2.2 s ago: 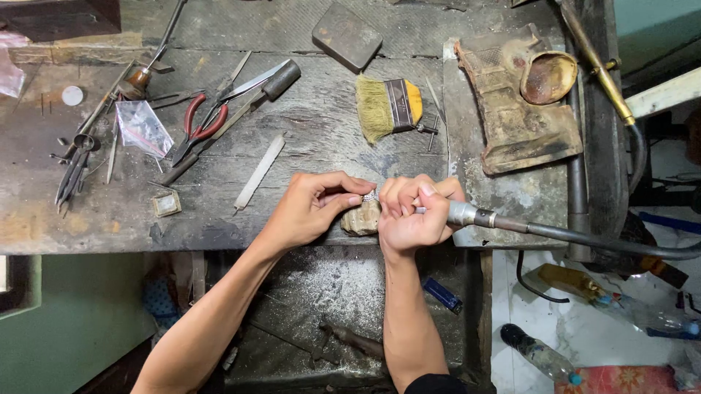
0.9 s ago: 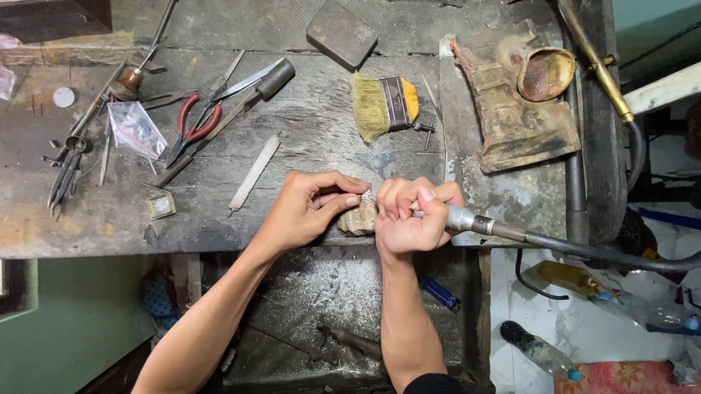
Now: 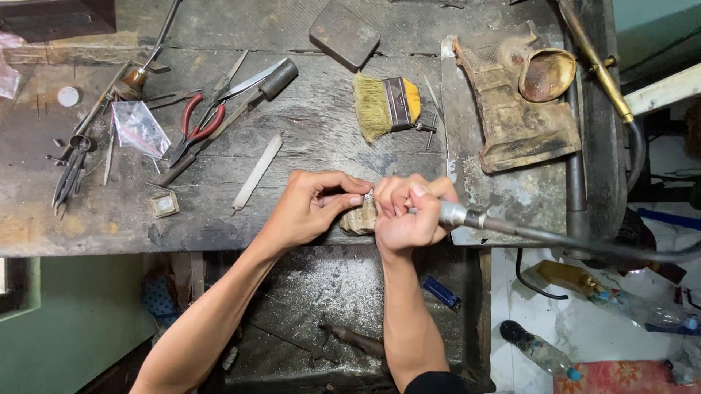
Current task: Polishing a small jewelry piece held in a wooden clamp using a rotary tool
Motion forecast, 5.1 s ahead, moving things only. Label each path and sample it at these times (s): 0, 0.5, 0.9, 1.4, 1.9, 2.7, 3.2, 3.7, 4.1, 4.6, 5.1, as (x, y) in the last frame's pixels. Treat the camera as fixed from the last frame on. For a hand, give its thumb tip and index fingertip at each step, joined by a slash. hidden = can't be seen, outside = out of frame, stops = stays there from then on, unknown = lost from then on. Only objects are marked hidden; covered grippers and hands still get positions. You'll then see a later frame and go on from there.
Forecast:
flex-shaft rotary tool handpiece: (450, 213) (460, 220) (456, 214) (452, 216) (450, 211) (456, 222) (451, 213) (448, 215) (443, 210) (475, 231) (489, 231)
left hand: (361, 198)/(366, 193) (362, 199)/(367, 192) (364, 199)/(367, 195) (365, 199)/(367, 195) (364, 199)/(367, 193) (365, 199)/(366, 189) (369, 199)/(367, 193) (368, 199)/(366, 194) (367, 198)/(367, 195) (362, 197)/(364, 187) (356, 198)/(366, 170)
right hand: (416, 184)/(417, 206) (429, 192)/(425, 211) (420, 185)/(421, 206) (417, 186)/(418, 207) (416, 181)/(418, 204) (426, 191)/(422, 211) (417, 182)/(419, 205) (414, 183)/(416, 208) (408, 181)/(410, 205) (443, 197)/(437, 217) (456, 200)/(450, 219)

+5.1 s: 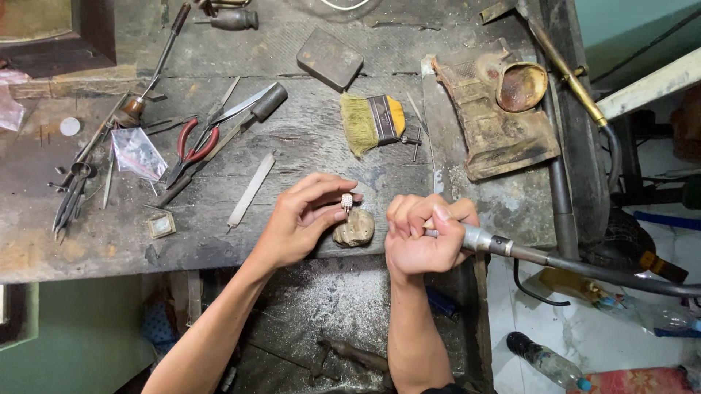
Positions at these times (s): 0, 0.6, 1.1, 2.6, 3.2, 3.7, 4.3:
small silver ring: (346, 202) (351, 211) (359, 209) stops
flex-shaft rotary tool handpiece: (473, 238) (463, 230) (457, 227) (445, 223) stops
left hand: (345, 212)/(354, 185) (351, 215)/(353, 205) (351, 216)/(360, 201) (350, 211)/(357, 209) stops
right hand: (440, 209)/(435, 227) (431, 203)/(427, 222) (426, 200)/(424, 220) (409, 197)/(412, 219) stops

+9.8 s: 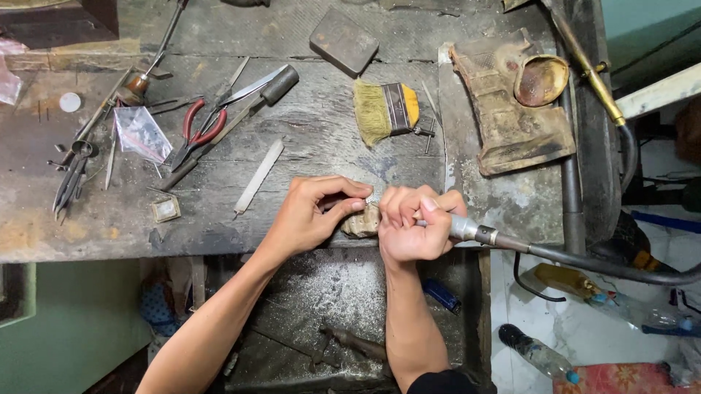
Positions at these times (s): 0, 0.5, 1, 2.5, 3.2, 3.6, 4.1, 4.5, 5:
small silver ring: (371, 199) (370, 199) (369, 200) (371, 200) (370, 198) (355, 189) (366, 200) stops
left hand: (365, 202)/(367, 200) (365, 203)/(366, 201) (365, 203)/(365, 203) (366, 202)/(367, 199) (365, 200)/(368, 197) (358, 197)/(367, 172) (364, 202)/(372, 196) stops
right hand: (428, 200)/(425, 218) (420, 199)/(420, 216) (416, 196)/(416, 215) (414, 196)/(415, 216) (426, 200)/(424, 218) (431, 202)/(428, 221) (432, 200)/(428, 217) stops

